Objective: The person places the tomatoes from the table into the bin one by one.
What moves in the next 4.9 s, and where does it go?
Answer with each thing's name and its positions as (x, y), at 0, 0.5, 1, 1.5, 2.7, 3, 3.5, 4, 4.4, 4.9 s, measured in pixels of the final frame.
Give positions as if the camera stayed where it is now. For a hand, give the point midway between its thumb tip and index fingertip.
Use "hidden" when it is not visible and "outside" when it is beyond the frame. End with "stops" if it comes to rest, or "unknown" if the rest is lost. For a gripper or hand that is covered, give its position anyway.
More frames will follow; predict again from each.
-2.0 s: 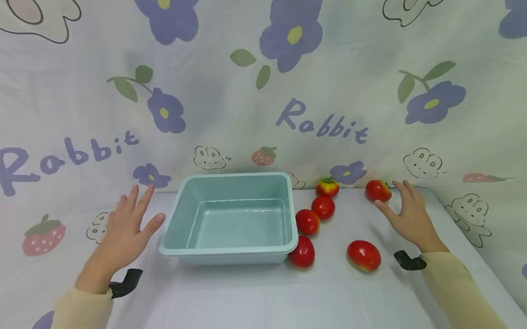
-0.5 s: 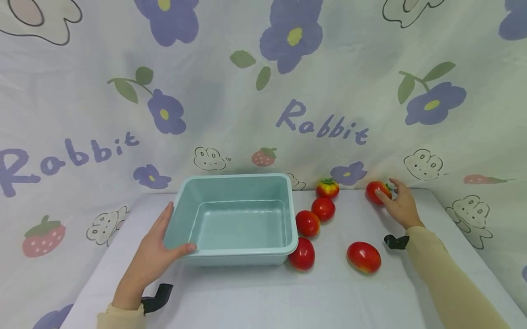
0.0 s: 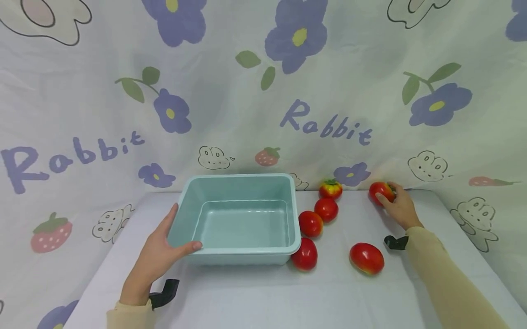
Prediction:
red tomato with yellow top: (381, 194) (381, 193) (385, 193) (384, 195) (347, 204) (333, 206) (312, 210) (296, 216) (288, 220) (281, 227)
right hand: (377, 188) (377, 188) (379, 188) (379, 192) (338, 202) (324, 204) (302, 210) (285, 216) (275, 222) (266, 229)

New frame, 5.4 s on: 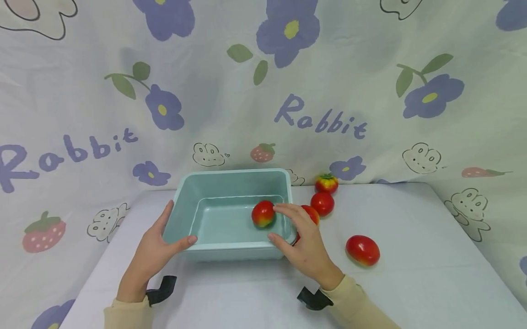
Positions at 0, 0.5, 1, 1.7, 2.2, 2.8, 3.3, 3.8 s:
right hand: (262, 224) (273, 215) (297, 202) (332, 216) (351, 231) (352, 242) (350, 248) (349, 242)

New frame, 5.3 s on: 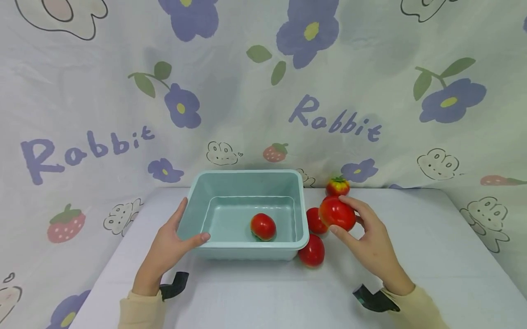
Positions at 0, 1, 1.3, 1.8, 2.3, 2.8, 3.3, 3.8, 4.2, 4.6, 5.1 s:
red tomato with yellow top: (337, 214) (301, 212) (291, 214) (285, 215) (278, 209) stops
right hand: (328, 214) (291, 212) (280, 215) (272, 218) (285, 210) (302, 199) (317, 192) (322, 193) (326, 197) stops

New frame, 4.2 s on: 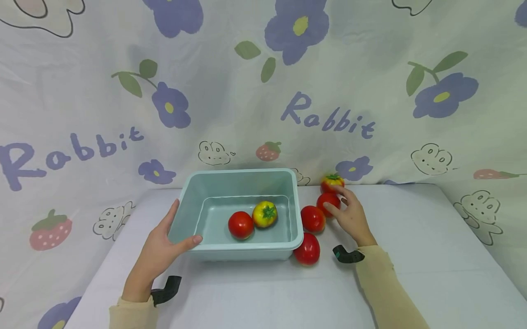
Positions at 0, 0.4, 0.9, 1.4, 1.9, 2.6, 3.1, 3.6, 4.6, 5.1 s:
red tomato: (328, 204) (328, 204) (330, 203) (331, 195) (328, 191) (316, 192) (296, 203) (280, 215) (275, 231) (275, 231)
right hand: (320, 196) (320, 200) (323, 198) (324, 191) (322, 187) (310, 190) (290, 203) (272, 217) (282, 212) (299, 197)

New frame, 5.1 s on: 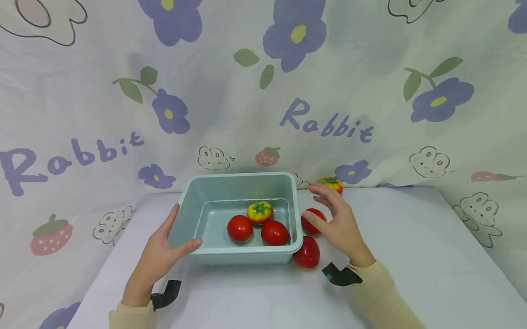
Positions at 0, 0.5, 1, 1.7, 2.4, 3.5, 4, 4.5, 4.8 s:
red tomato with yellow top: (332, 186) (332, 186) (332, 186) (330, 188) (328, 191) (322, 189) (317, 192) (305, 197) (293, 205)
right hand: (298, 201) (312, 190) (322, 181) (323, 185) (321, 189) (316, 189) (311, 193) (298, 201) (285, 210)

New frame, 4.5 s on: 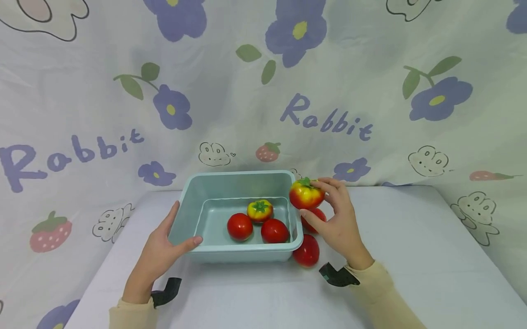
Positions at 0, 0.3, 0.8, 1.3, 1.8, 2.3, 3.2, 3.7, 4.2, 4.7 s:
red tomato with yellow top: (306, 194) (295, 201) (279, 214) (272, 222) (254, 238) stops
right hand: (299, 198) (286, 207) (272, 217) (262, 225) (263, 225) (277, 214) (306, 195) (305, 200) (305, 211) (303, 220)

